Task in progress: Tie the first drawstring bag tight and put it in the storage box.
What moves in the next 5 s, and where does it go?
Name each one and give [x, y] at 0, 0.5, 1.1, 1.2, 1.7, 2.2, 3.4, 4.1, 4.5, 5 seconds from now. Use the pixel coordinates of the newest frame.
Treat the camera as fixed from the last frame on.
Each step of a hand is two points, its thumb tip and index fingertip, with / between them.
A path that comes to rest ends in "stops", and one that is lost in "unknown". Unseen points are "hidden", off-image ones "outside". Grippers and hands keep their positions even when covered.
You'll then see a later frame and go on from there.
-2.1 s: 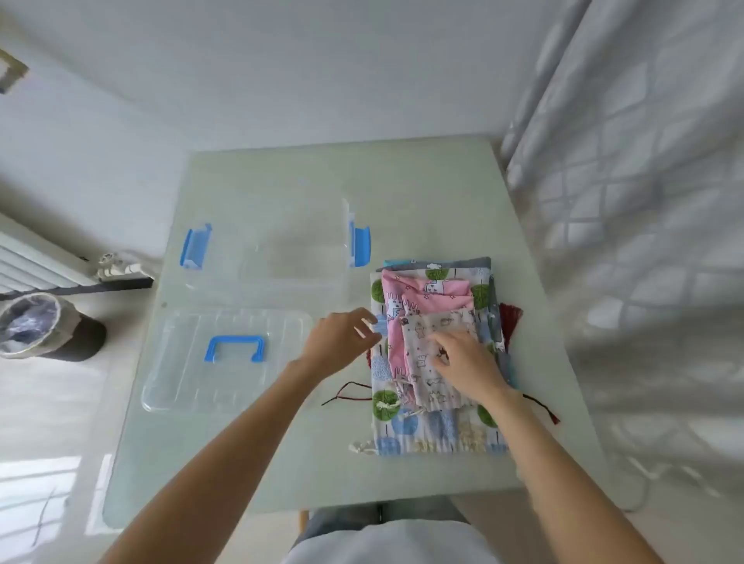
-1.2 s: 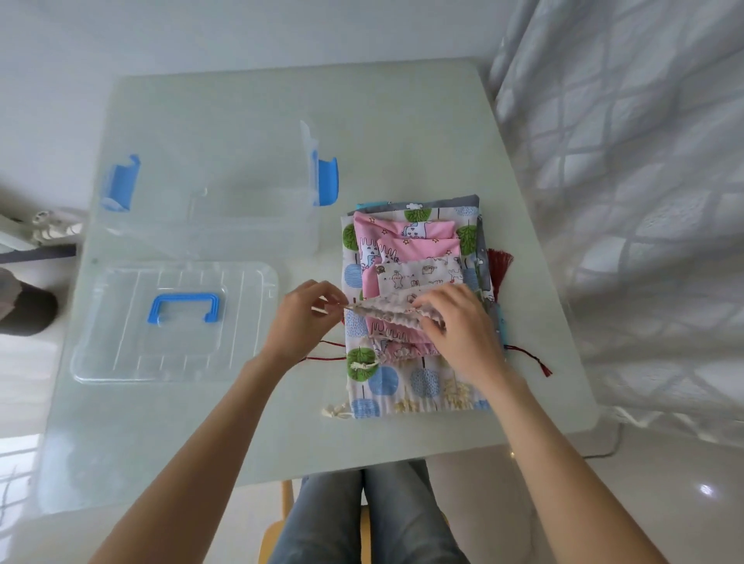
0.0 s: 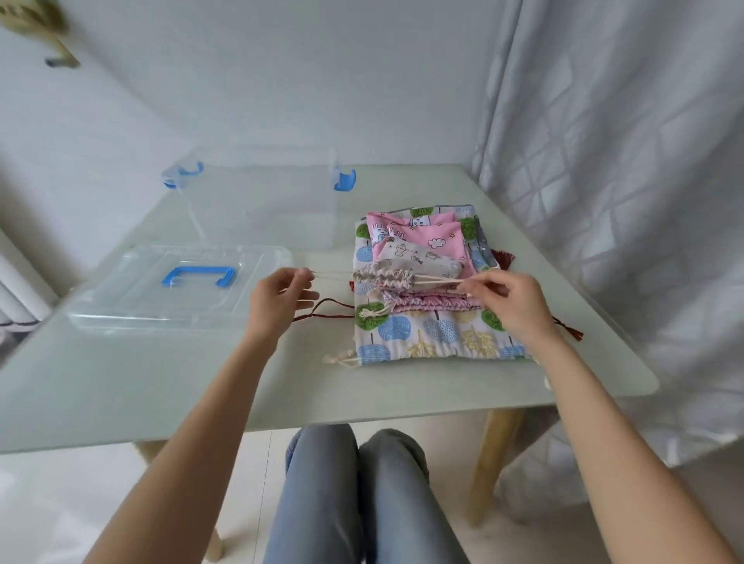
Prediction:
small white animal-print drawstring bag: [409, 263] [408, 255] [385, 271] [385, 271] [375, 272] [375, 273] [369, 269] [364, 276] [365, 250] [364, 273]
left hand: [303, 269]/[313, 277] [305, 226]/[315, 234] [292, 214]/[293, 230] [294, 214]/[303, 225] [279, 210]/[304, 211] [301, 205]/[321, 213] [337, 231]/[340, 222] [332, 229]/[334, 232] [280, 198]/[288, 202] [346, 264]/[340, 233]
right hand: [461, 285]/[456, 284] [455, 211]/[443, 215] [400, 199]/[397, 210] [401, 195]/[397, 207] [360, 201]/[357, 186] [364, 221]/[369, 223] [350, 233]/[347, 226] [345, 229]/[342, 215] [369, 208]/[367, 205] [368, 218]/[362, 213]

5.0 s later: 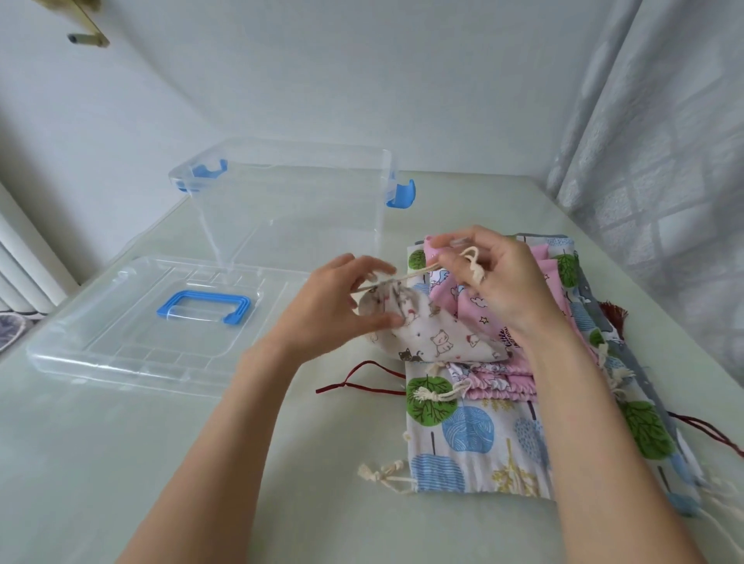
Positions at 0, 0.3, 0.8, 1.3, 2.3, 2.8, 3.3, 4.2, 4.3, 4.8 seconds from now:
small white animal-print drawstring bag: [421, 326] [372, 271] [395, 302] [384, 319] [375, 319] [375, 314] [376, 331] stops
left hand: [401, 319]/[395, 273] [337, 238]/[330, 218] [397, 289]/[382, 263] [392, 309]/[389, 287] [358, 290]/[359, 303] [368, 273]/[387, 260] [375, 263]/[389, 254] [389, 267]/[380, 253] [392, 271]/[388, 260] [400, 290]/[388, 271]
right hand: [438, 257]/[431, 249] [417, 250]/[404, 241] [403, 274]/[400, 271] [419, 281]/[429, 298] [411, 264]/[419, 265] [402, 251]/[403, 250] [399, 257]/[402, 265] [393, 265]/[385, 273] [391, 267]/[384, 277] [398, 264]/[388, 272]

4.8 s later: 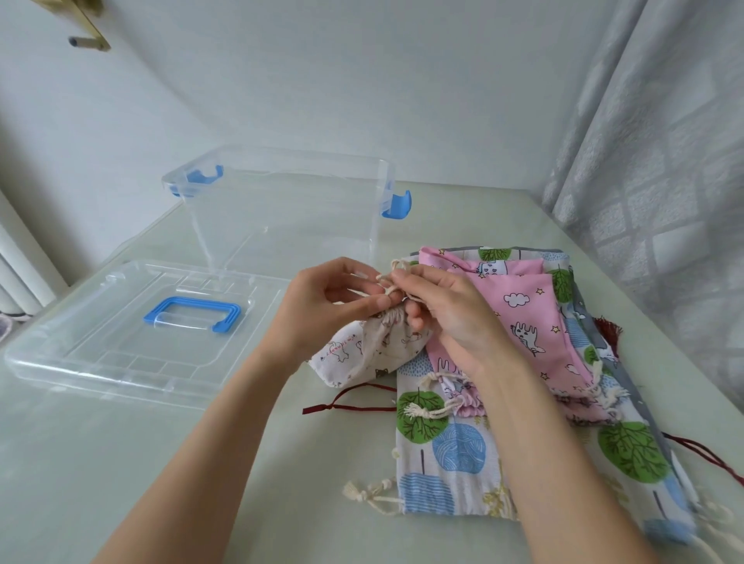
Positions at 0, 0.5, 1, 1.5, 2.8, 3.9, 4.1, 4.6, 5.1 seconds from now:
small white animal-print drawstring bag: [367, 345] [370, 339] [368, 342] [365, 344] [366, 336] [353, 304] [326, 253] [307, 141] [275, 249]
left hand: [392, 303]/[381, 282] [387, 290]/[384, 284] [379, 293]/[375, 290] [373, 276]/[382, 281] [353, 283]/[370, 278] [290, 281]/[294, 293] [267, 193]/[274, 215] [259, 129]/[257, 124] [260, 145]/[269, 150]
right hand: [391, 275]/[380, 283] [393, 282]/[389, 278] [384, 286]/[388, 278] [388, 286]/[384, 278] [401, 277]/[413, 278] [406, 295]/[406, 274] [389, 178]/[406, 204] [348, 110]/[341, 108] [343, 169]/[319, 169]

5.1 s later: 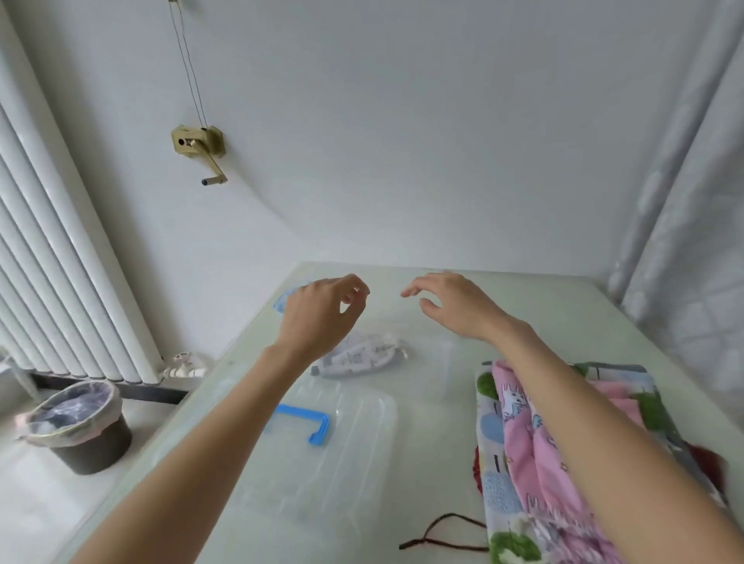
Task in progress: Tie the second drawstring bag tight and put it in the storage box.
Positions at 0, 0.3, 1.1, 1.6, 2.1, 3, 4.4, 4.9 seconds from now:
small pink rabbit-print drawstring bag: [558, 454] [558, 454] [582, 442] [572, 431] [550, 427] [539, 441] [539, 450] [541, 458]
left hand: [359, 287]/[365, 289] [476, 413]/[479, 411] [524, 483]/[520, 479] [528, 433]/[527, 452] [397, 367]/[416, 398] [440, 398]/[457, 390] [519, 427]/[522, 424] [520, 447]/[525, 439]
right hand: [423, 297]/[402, 295] [531, 405]/[513, 399] [705, 547]/[692, 528] [684, 455]/[680, 476] [640, 406]/[640, 402] [584, 396]/[578, 400] [531, 412]/[534, 397] [534, 422]/[533, 429]

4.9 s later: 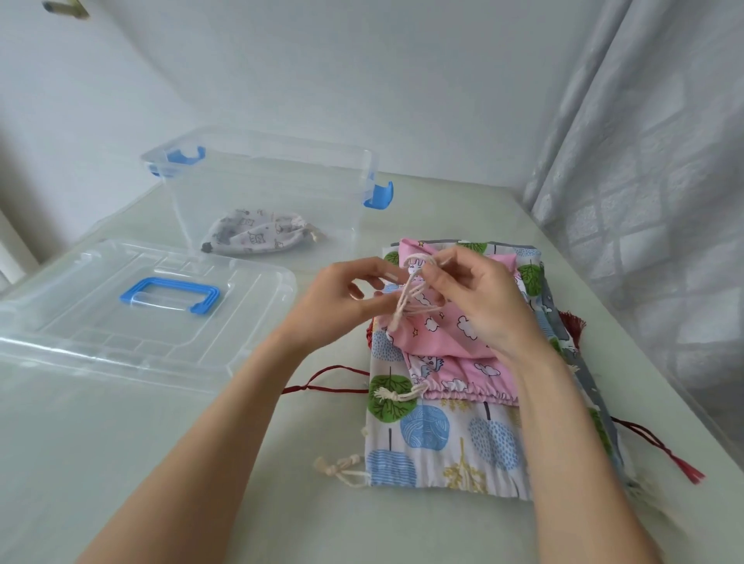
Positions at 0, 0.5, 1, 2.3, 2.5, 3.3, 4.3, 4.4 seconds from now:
left hand: [404, 292]/[410, 286] [393, 280]/[410, 285] [368, 249]/[373, 257] [378, 294]/[381, 286] [386, 299]/[379, 292] [385, 277]/[379, 283] [385, 300]/[398, 281] [388, 304]/[400, 289]
right hand: [420, 267]/[418, 274] [412, 278]/[415, 268] [423, 265]/[422, 256] [411, 300]/[410, 295] [414, 294]/[413, 292] [421, 288]/[436, 308] [405, 286]/[408, 290] [406, 284]/[406, 289]

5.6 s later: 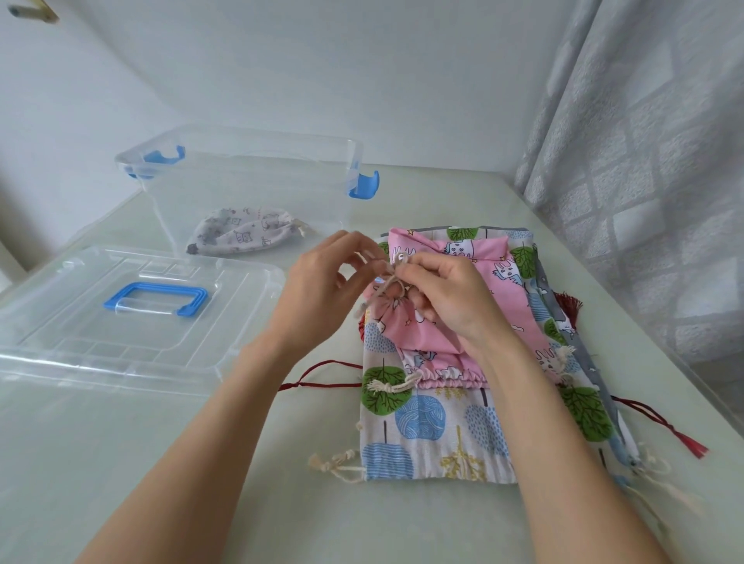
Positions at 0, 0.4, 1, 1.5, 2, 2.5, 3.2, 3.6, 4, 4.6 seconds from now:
small pink rabbit-print drawstring bag: [420, 319] [424, 317] [425, 316] [419, 310] [424, 309] [413, 303] [419, 306] [418, 305] [412, 292] [406, 312]
left hand: [380, 259]/[383, 261] [393, 297]/[385, 271] [389, 284]/[381, 274] [382, 281]/[377, 276] [380, 280]/[383, 271] [373, 279]/[379, 268] [380, 274]/[389, 269] [376, 264]/[381, 264] [352, 247]/[358, 248] [363, 251]/[370, 252]
right hand: [396, 266]/[391, 285] [398, 265]/[387, 276] [396, 284]/[395, 279] [387, 271]/[387, 263] [396, 277]/[397, 272] [385, 267]/[385, 257] [396, 271]/[401, 263] [392, 270]/[403, 265] [405, 256]/[420, 265] [360, 305]/[379, 241]

